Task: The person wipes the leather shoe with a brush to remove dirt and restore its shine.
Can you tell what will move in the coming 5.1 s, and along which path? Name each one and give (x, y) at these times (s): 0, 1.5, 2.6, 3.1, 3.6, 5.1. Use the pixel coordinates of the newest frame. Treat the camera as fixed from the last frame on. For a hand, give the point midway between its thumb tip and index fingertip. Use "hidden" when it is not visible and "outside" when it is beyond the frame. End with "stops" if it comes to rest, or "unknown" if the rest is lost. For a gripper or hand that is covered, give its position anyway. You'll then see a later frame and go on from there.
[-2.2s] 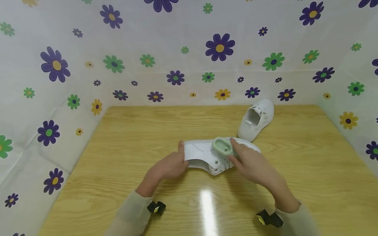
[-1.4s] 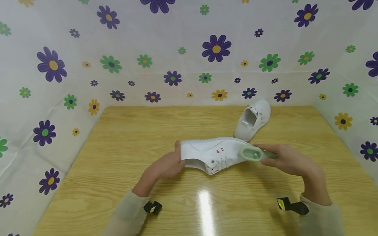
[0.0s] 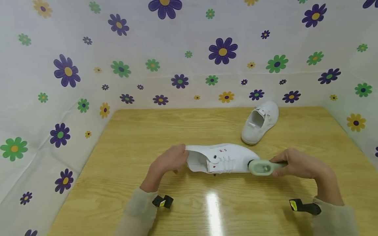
white leather shoe: (222, 159) (227, 161) (208, 155) (179, 131) (164, 126) (161, 128)
pale green shoe brush: (269, 167) (268, 159) (265, 155) (268, 151) (277, 151) (303, 146)
left hand: (182, 152) (195, 156) (178, 146) (155, 136) (146, 134) (145, 135)
right hand: (258, 167) (257, 160) (255, 158) (258, 155) (265, 155) (291, 151)

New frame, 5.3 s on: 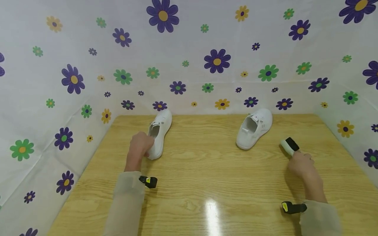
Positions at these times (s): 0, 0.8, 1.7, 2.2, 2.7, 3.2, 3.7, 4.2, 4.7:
white leather shoe: (255, 128) (255, 128) (255, 128) (255, 128) (255, 128) (257, 127) (258, 126) (249, 129) (239, 136)
left hand: (145, 140) (151, 142) (146, 137) (146, 131) (200, 122) (239, 130) (238, 131) (226, 132) (214, 137)
right hand: (283, 156) (277, 159) (279, 150) (277, 148) (284, 141) (287, 139) (268, 139) (266, 139) (263, 140)

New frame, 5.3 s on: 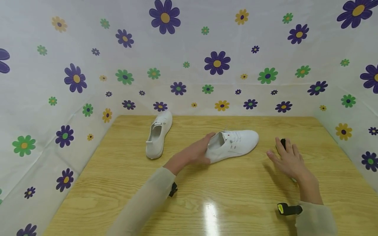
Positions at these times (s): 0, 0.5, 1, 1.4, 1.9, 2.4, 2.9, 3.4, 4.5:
white leather shoe: (231, 146) (226, 155) (223, 156) (223, 157) (223, 157) (223, 156) (223, 156) (222, 156) (221, 153)
left hand: (206, 145) (194, 148) (189, 147) (188, 148) (188, 148) (189, 153) (189, 153) stops

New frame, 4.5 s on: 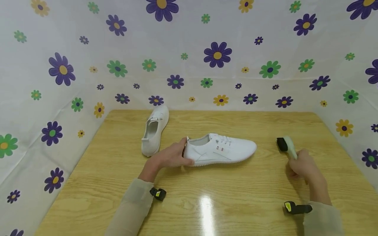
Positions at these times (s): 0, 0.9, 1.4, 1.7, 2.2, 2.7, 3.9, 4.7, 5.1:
pale green shoe brush: (290, 149) (237, 137) (207, 154) (207, 157) (209, 154) (219, 148) (213, 153) (226, 147) (223, 152)
right hand: (280, 157) (232, 137) (204, 154) (208, 153) (211, 153) (215, 151) (212, 153) (221, 151) (220, 153)

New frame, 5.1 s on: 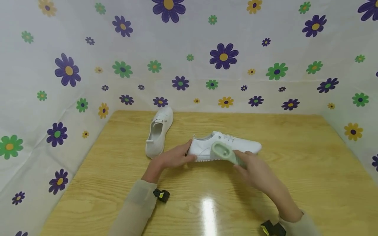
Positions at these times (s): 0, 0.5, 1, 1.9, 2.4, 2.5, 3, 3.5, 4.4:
pale green shoe brush: (229, 155) (235, 152) (247, 156) (251, 147) (240, 147) (240, 148) (243, 151) (251, 152) (263, 146)
right hand: (225, 156) (232, 153) (241, 156) (246, 148) (236, 149) (236, 149) (238, 151) (244, 153) (253, 151)

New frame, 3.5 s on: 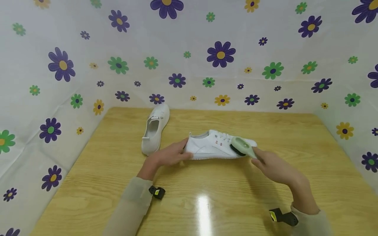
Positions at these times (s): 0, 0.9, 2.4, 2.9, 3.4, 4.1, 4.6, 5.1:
pale green shoe brush: (246, 149) (258, 144) (207, 151) (206, 154) (215, 151) (220, 146) (218, 155) (221, 152)
right hand: (240, 151) (248, 148) (205, 152) (206, 154) (215, 150) (214, 150) (219, 153) (220, 153)

